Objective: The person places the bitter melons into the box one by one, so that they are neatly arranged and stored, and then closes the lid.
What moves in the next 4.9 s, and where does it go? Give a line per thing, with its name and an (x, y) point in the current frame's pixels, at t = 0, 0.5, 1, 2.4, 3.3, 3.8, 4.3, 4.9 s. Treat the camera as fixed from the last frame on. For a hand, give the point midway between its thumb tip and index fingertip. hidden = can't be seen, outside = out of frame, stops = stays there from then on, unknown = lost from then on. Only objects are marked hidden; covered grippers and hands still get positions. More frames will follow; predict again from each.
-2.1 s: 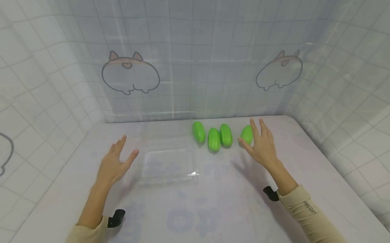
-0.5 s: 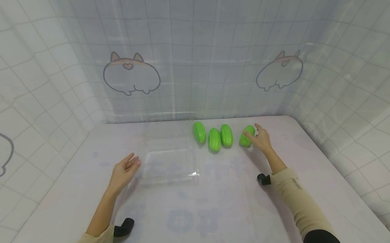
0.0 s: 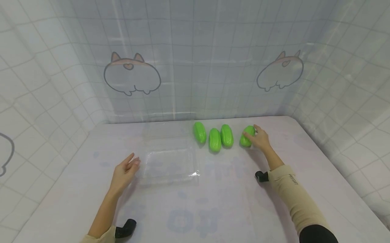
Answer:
green bitter melon: (247, 136) (246, 136) (245, 134) (224, 130) (208, 133) (198, 135) (186, 139) (175, 150)
right hand: (246, 129) (245, 130) (244, 129) (223, 124) (206, 127) (196, 130) (183, 135) (171, 144)

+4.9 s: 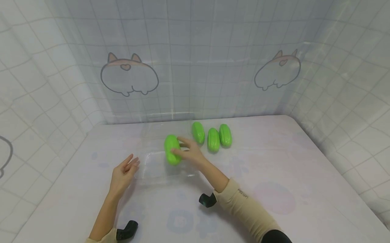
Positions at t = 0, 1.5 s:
green bitter melon: (172, 150) (151, 164)
right hand: (169, 144) (144, 158)

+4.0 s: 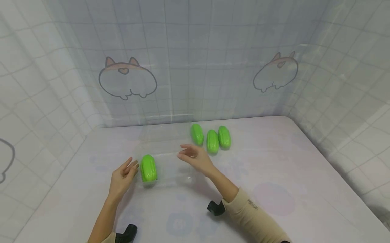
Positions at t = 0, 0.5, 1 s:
right hand: (174, 152) (194, 143) (207, 137)

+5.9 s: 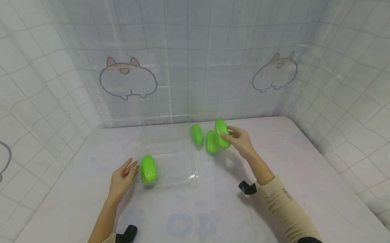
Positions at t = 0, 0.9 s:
green bitter melon: (222, 134) (207, 138)
right hand: (220, 131) (204, 135)

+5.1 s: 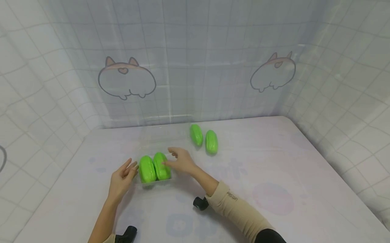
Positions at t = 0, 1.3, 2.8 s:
right hand: (159, 157) (203, 134) (207, 138)

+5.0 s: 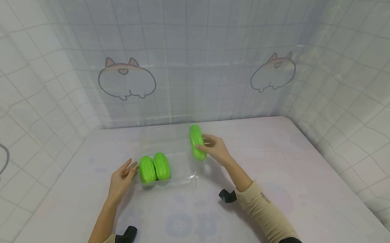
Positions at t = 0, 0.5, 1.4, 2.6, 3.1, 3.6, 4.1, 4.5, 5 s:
green bitter melon: (198, 145) (189, 148) (175, 157) (170, 158) (171, 160) (174, 160) (176, 162) (176, 163) (180, 162)
right hand: (194, 141) (185, 145) (170, 153) (165, 154) (166, 157) (167, 160) (167, 161) (167, 160) (173, 152)

